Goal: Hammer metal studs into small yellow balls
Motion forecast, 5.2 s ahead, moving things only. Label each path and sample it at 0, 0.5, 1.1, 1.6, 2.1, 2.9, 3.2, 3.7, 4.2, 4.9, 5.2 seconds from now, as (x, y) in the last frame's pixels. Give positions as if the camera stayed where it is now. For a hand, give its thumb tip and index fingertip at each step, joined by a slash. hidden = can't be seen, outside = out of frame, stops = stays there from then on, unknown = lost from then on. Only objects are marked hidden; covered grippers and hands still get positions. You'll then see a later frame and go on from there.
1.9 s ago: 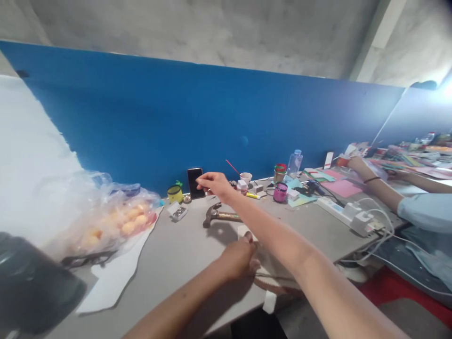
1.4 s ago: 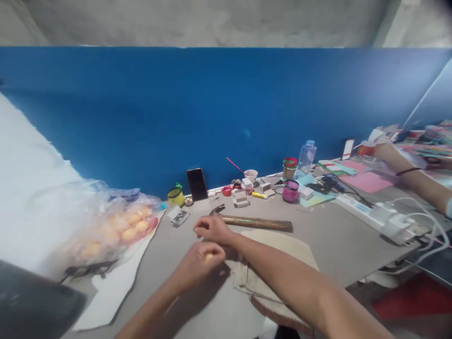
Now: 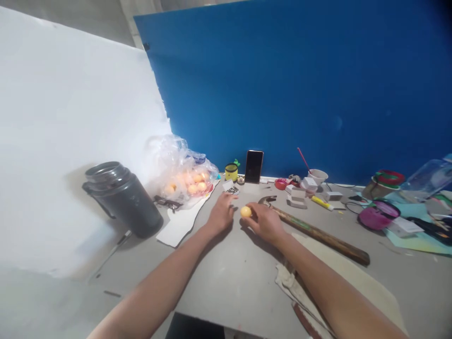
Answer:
small yellow ball: (245, 213) (244, 212) (244, 211) (243, 212) (244, 213) (244, 218) (242, 223) (259, 236) (249, 221) (236, 208) (237, 208)
small metal stud: hidden hidden hidden hidden hidden (237, 211) (238, 209) (243, 212) (258, 206) (247, 211) (249, 209)
left hand: (232, 209)/(240, 199) (230, 190)/(230, 192) (232, 188)/(230, 190) (234, 190)/(233, 192) (236, 190)/(234, 191) (239, 210)/(233, 207) (240, 210)/(235, 207) (243, 215)/(241, 208) (253, 223)/(257, 218) (234, 207)/(239, 200) (236, 206)/(242, 201)
right hand: (245, 218)/(246, 211) (243, 219)/(244, 212) (240, 218)/(244, 211) (241, 219)/(244, 212) (242, 220)/(243, 213) (238, 225)/(245, 218) (241, 215)/(242, 211) (245, 211)/(246, 215) (256, 199)/(259, 203) (249, 210)/(251, 212) (252, 209)/(254, 211)

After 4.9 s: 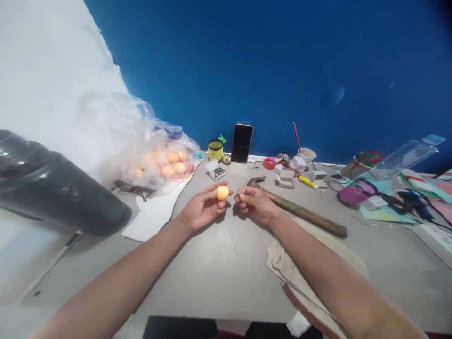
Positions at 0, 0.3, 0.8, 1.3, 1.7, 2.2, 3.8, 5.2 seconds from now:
small yellow ball: (222, 193) (224, 194) (220, 197) (217, 197) (150, 168) hidden hidden hidden
left hand: (220, 193)/(226, 185) (223, 193)/(229, 186) (221, 197)/(225, 191) (222, 196)/(223, 194) (156, 167)/(134, 149) (186, 172)/(186, 168) (143, 159)/(144, 150) unknown
right hand: (239, 196)/(240, 198) (243, 195)/(243, 197) (244, 194)/(245, 197) (240, 198)/(242, 200) (237, 202)/(239, 203) (237, 205)/(240, 204) stops

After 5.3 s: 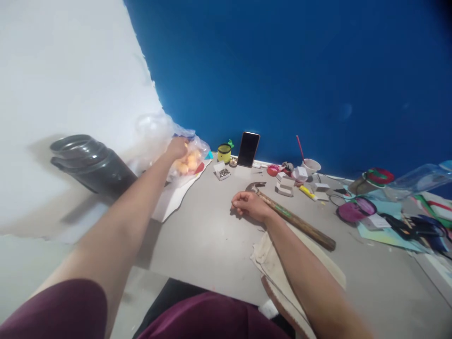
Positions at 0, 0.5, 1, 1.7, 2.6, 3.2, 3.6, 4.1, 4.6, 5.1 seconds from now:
left hand: (194, 150)/(193, 147) (231, 197)/(230, 186) (233, 198)/(231, 188) (232, 195)/(233, 187) (227, 192)/(230, 188) (231, 203)/(233, 191) (231, 203)/(231, 192) (229, 201)/(231, 187) (230, 202)/(231, 187) (233, 206)/(234, 198)
right hand: (232, 206)/(234, 206) (237, 203)/(238, 202) (232, 202)/(234, 200) (234, 202)/(237, 200) (237, 203)/(239, 202) (238, 196)/(241, 196) (237, 198)/(240, 198) stops

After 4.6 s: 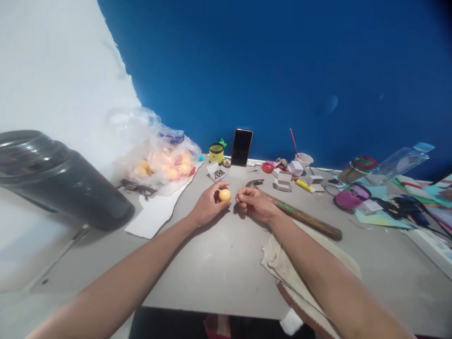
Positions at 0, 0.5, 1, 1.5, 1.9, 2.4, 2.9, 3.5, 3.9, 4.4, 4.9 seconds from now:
small yellow ball: (225, 195) (229, 199) (229, 203) (229, 202) (229, 203) (229, 203) (228, 200) stops
claw hammer with wooden handle: (290, 210) (290, 210) (290, 210) (290, 210) (290, 210) (290, 210) (290, 210) (289, 209) (276, 192) (281, 194) (276, 193)
small metal stud: (237, 196) (235, 198) (234, 202) (234, 201) (234, 202) (234, 202) (231, 198) (228, 191) (229, 194) hidden hidden
left hand: (230, 202)/(230, 186) (234, 206)/(233, 197) (234, 209)/(235, 202) (234, 209)/(236, 202) (234, 209)/(236, 204) (233, 210)/(236, 203) (233, 208)/(234, 198) (231, 202)/(227, 192) (230, 204)/(231, 197) stops
right hand: (238, 196)/(239, 196) (236, 197)/(238, 197) (232, 202)/(237, 203) (231, 203)/(236, 203) (231, 205)/(236, 206) (231, 203)/(236, 203) (235, 193)/(238, 199) (257, 194)/(261, 191) (254, 183)/(257, 177) (251, 185)/(253, 181) (250, 185)/(251, 181)

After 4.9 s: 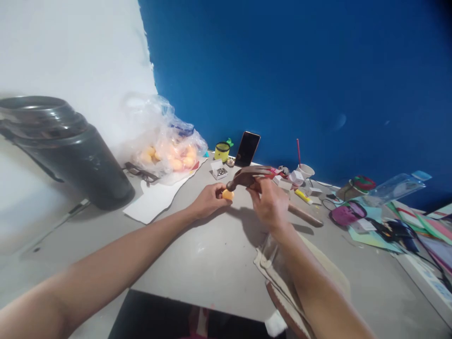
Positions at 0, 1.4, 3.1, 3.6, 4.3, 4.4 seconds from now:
small yellow ball: (227, 196) (211, 182) hidden hidden (239, 174) (236, 188)
claw hammer with wooden handle: (277, 198) (280, 212) (286, 213) stops
small metal stud: hidden hidden hidden hidden (246, 172) (243, 185)
left hand: (232, 203)/(232, 196) (219, 187)/(216, 182) unknown
right hand: (252, 186)/(254, 183) (252, 189)/(249, 192) (244, 194)/(239, 196) (245, 194)/(239, 196) (245, 192)/(242, 195) (243, 191)/(241, 193)

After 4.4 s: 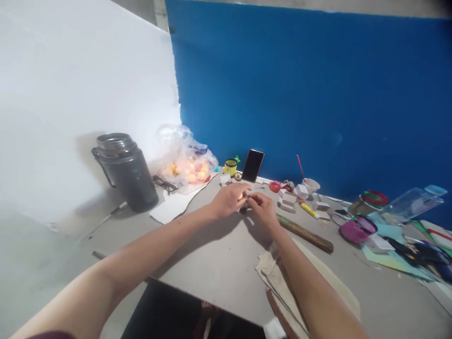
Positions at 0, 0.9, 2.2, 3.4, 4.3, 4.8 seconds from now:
small yellow ball: (242, 197) hidden (239, 203) (239, 205) (239, 206) (235, 199)
small metal stud: (247, 195) hidden (245, 202) (244, 204) (243, 206) (238, 197)
left hand: (244, 195)/(250, 191) (247, 207)/(248, 208) (245, 207)/(244, 199) (245, 212)/(243, 203) (246, 213)/(244, 205) (240, 206)/(238, 196)
right hand: (247, 199)/(245, 202) (248, 202)/(250, 200) (245, 202)/(247, 205) (243, 205)/(245, 206) (242, 207)/(244, 207) (254, 210)/(259, 207)

